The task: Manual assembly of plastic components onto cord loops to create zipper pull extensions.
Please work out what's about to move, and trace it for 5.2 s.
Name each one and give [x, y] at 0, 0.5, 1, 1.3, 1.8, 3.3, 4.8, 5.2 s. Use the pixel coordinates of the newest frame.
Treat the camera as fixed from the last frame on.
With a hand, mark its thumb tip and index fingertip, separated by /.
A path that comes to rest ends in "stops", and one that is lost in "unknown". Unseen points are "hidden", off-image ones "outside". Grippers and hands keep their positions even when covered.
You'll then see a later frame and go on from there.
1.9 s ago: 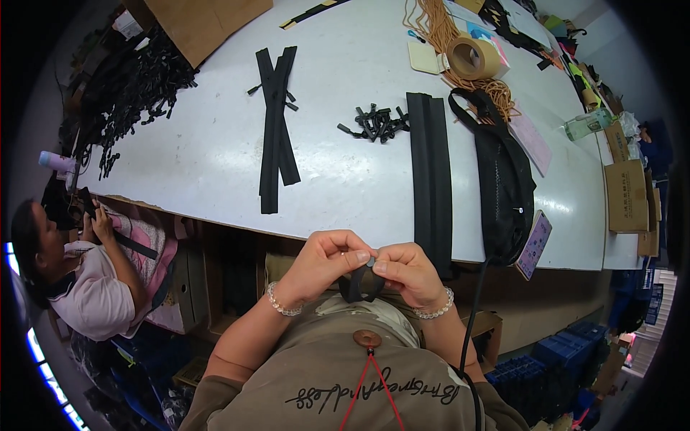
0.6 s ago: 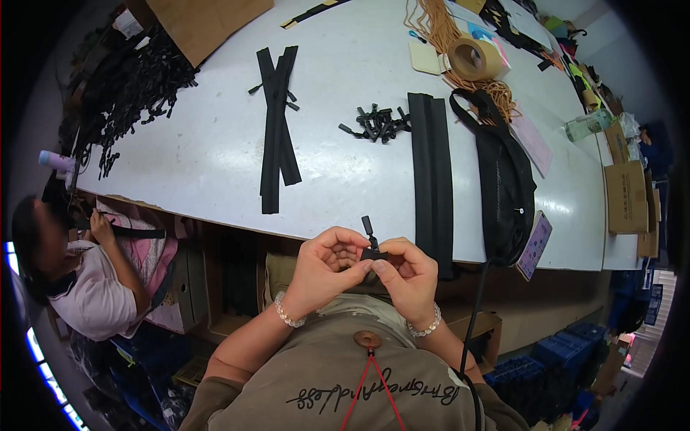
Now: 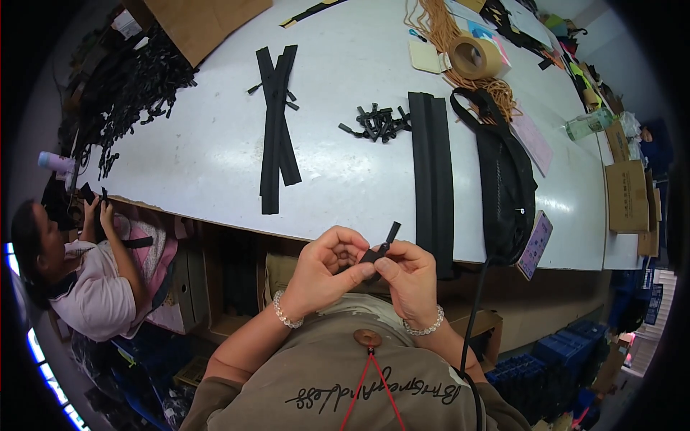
black zipper tape: [370, 259] [367, 252] [370, 240] [370, 244] [368, 246] [364, 264] [358, 268] [359, 270]
black zipper slider with pull tab: [389, 238] [370, 241] hidden hidden hidden hidden hidden hidden
left hand: [371, 268]/[365, 249] [368, 258]/[368, 255] [368, 248]/[369, 246] [372, 254]/[373, 252] [372, 255]/[372, 250] [354, 247]/[361, 238] [354, 256]/[361, 249] [358, 260]/[366, 256]
right hand: [381, 261]/[379, 249] [379, 259]/[383, 259] [381, 250]/[377, 230] [381, 245]/[374, 235] [382, 244]/[375, 234] [374, 259]/[381, 272] [368, 267]/[372, 270] [370, 272]/[377, 273]

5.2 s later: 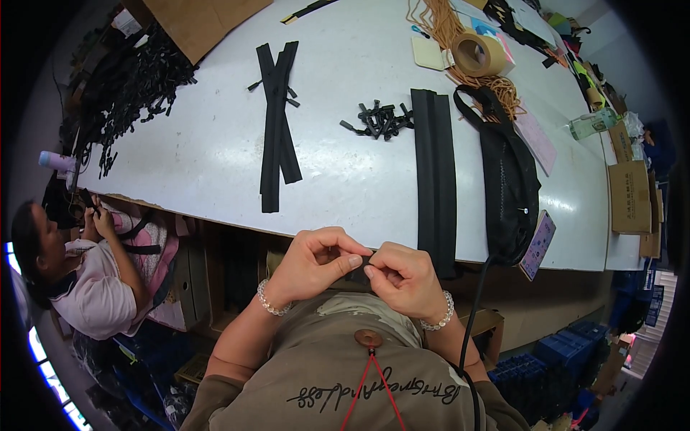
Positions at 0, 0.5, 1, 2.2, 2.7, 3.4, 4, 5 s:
black zipper tape: [360, 269] [364, 263] [369, 258] [365, 252] [364, 257] [365, 260] [365, 254] [366, 270]
black zipper slider with pull tab: hidden hidden [368, 248] hidden hidden hidden [351, 237] [367, 258]
right hand: [371, 272]/[379, 273] [375, 260]/[377, 262] [380, 258]/[382, 257] [372, 257]/[370, 261] [371, 259]/[372, 263] [369, 268]/[374, 267] [368, 265]/[371, 262] [369, 275]/[376, 264]

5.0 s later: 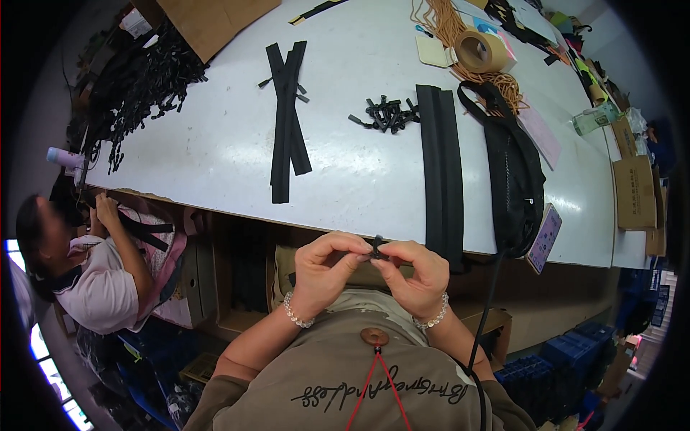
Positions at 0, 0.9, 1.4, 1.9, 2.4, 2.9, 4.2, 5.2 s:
black zipper tape: [375, 256] [370, 268] [366, 267] [368, 271] [369, 272] [369, 273] [367, 265] [373, 264]
left hand: [364, 255]/[366, 251] [365, 263]/[371, 256] [361, 252]/[368, 236] [363, 257]/[373, 245] [366, 260]/[377, 251] [366, 261]/[378, 252] [364, 252]/[365, 250] [366, 264]/[366, 259]
right hand: [379, 262]/[385, 250] [379, 270]/[384, 267] [382, 263]/[381, 270] [380, 263]/[384, 272] [380, 267]/[383, 275] [381, 262]/[383, 270] [378, 253]/[376, 254] [382, 264]/[382, 258]

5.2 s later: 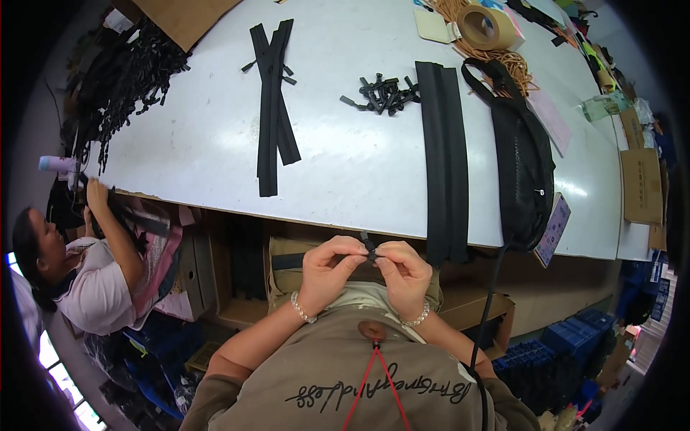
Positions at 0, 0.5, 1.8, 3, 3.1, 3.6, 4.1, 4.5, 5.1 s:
left hand: [362, 259]/[362, 254] [363, 262]/[362, 258] [362, 259]/[373, 254] [360, 249]/[372, 248] [359, 249]/[371, 247] [363, 250]/[371, 238] [361, 266]/[366, 256] [368, 277]/[375, 263] [370, 282]/[377, 271]
right hand: [379, 258]/[380, 253] [380, 262]/[382, 256] [365, 271]/[380, 276] [366, 262]/[379, 265] [365, 262]/[376, 263] [371, 255]/[374, 255] [375, 265]/[373, 260] [375, 276]/[378, 275] [377, 279]/[383, 280]

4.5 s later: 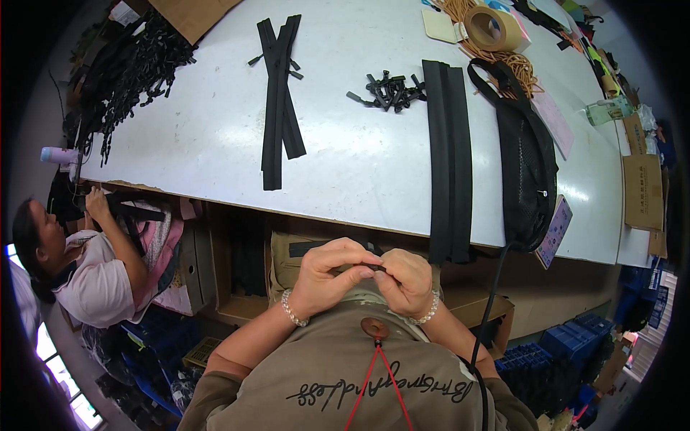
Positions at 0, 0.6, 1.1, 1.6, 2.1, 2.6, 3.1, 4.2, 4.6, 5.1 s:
black zipper tape: [373, 266] [375, 256] [365, 259] [360, 271] [361, 275] [360, 279] [367, 268] [369, 271] [365, 262] [367, 257]
black zipper slider with pull tab: [371, 249] hidden hidden hidden hidden hidden [371, 257] [371, 264] stops
left hand: [371, 274]/[378, 259] [373, 278]/[380, 267] [360, 254]/[364, 240] [358, 254]/[368, 248] [363, 260]/[371, 256] [364, 264]/[370, 259] [361, 269]/[364, 257] [363, 275]/[371, 262] [363, 278]/[364, 269] [361, 281]/[363, 276]
right hand: [378, 272]/[381, 272] [379, 275]/[385, 276] [381, 265]/[380, 265] [377, 266]/[374, 281] [377, 269]/[378, 287] [374, 270]/[375, 283] [378, 271]/[379, 267] [378, 275]/[379, 275] stops

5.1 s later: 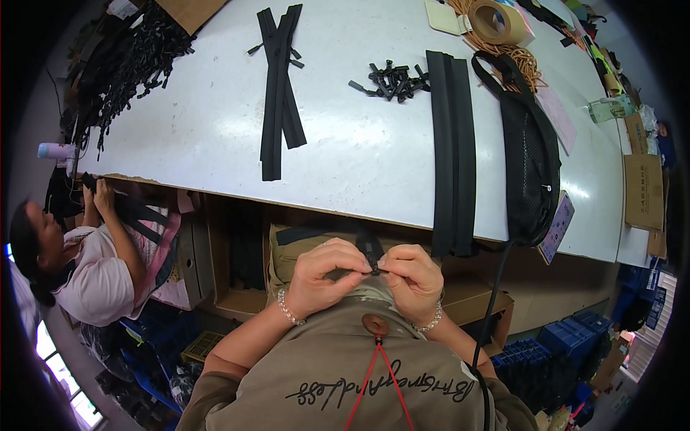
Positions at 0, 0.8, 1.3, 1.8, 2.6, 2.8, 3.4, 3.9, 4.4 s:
left hand: [363, 274]/[365, 269] [366, 234]/[366, 230] [365, 233]/[367, 230] [365, 231]/[368, 229] [367, 253]/[371, 240] [369, 256]/[375, 242] [365, 248]/[372, 241] [364, 244]/[374, 238] [365, 253]/[374, 237]
right hand: [384, 271]/[385, 265] [381, 234]/[380, 235] [381, 234]/[381, 233] [384, 235]/[382, 235] [380, 252]/[380, 247] [376, 257]/[377, 251] [369, 254]/[375, 260] [370, 251]/[388, 258] [372, 258]/[377, 264]

